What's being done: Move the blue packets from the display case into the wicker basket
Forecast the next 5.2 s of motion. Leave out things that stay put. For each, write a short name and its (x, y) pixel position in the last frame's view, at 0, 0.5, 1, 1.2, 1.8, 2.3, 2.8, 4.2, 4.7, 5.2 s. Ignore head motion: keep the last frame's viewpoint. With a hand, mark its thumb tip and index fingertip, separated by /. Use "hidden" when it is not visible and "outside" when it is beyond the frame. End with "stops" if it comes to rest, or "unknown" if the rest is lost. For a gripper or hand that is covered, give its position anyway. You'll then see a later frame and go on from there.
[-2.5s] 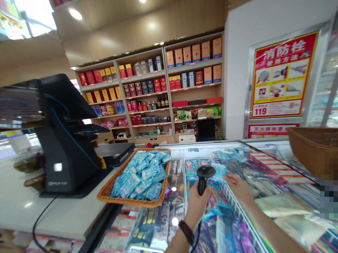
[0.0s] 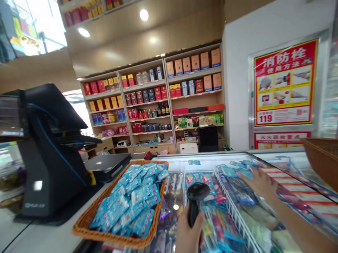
black handheld barcode scanner: (196, 199) (200, 201) (203, 204) (200, 202) (200, 201) (199, 201) (175, 187) (159, 183) (206, 195) (205, 197)
blue packet: hidden (221, 177) (227, 196) (226, 199) (216, 195) (217, 195) (215, 190) hidden hidden hidden
blue packet: hidden hidden hidden hidden hidden hidden hidden (242, 185) (246, 201) (243, 202)
right hand: (237, 171)/(244, 168) (221, 179)/(220, 175) (221, 192)/(222, 190) (220, 186)/(226, 190) (217, 189)/(224, 194) (219, 190)/(225, 193) (219, 192)/(225, 188) (235, 184)/(239, 183) (244, 202)/(243, 196) (237, 189)/(243, 192)

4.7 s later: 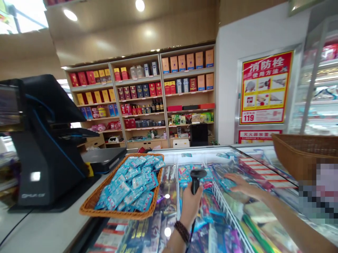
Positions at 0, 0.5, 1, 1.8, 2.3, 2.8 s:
black handheld barcode scanner: (197, 179) (196, 181) (198, 180) (206, 186) (204, 187) (152, 170)
blue packet: (228, 183) (225, 184) (222, 180) (217, 174) (218, 175) hidden
left hand: (207, 181)/(199, 190) (205, 183)/(200, 191) (209, 185)/(202, 191) (214, 196)/(207, 200) (215, 194)/(205, 198) (162, 172)/(154, 181)
right hand: (226, 184)/(226, 180) (221, 175)/(226, 177) unknown

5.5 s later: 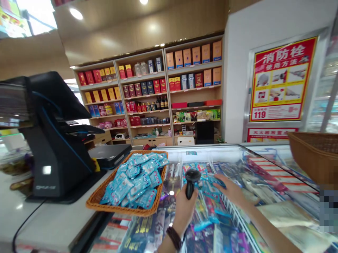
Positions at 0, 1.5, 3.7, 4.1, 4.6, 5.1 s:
black handheld barcode scanner: (192, 181) (195, 181) (106, 182) (116, 185) (180, 172) (197, 183)
blue packet: (213, 182) (212, 186) hidden (159, 162) hidden hidden
blue packet: hidden hidden hidden hidden (219, 191) (228, 173)
left hand: (200, 186)/(193, 193) (205, 190)/(197, 192) (115, 183)/(109, 195) (124, 187)/(119, 200) (189, 176)/(182, 185) (206, 189)/(198, 197)
right hand: (212, 182)/(211, 178) (217, 179)/(221, 182) unknown

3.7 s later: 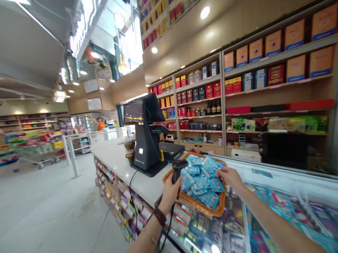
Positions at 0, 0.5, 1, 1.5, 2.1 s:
black handheld barcode scanner: (178, 169) (186, 175) (254, 187) (281, 212) (288, 215)
blue packet: hidden hidden (330, 247) outside (329, 218)
left hand: (186, 172)/(179, 181) (194, 179)/(186, 187) (272, 196)/(255, 203) (304, 225)/(283, 231) (312, 230)/(293, 237)

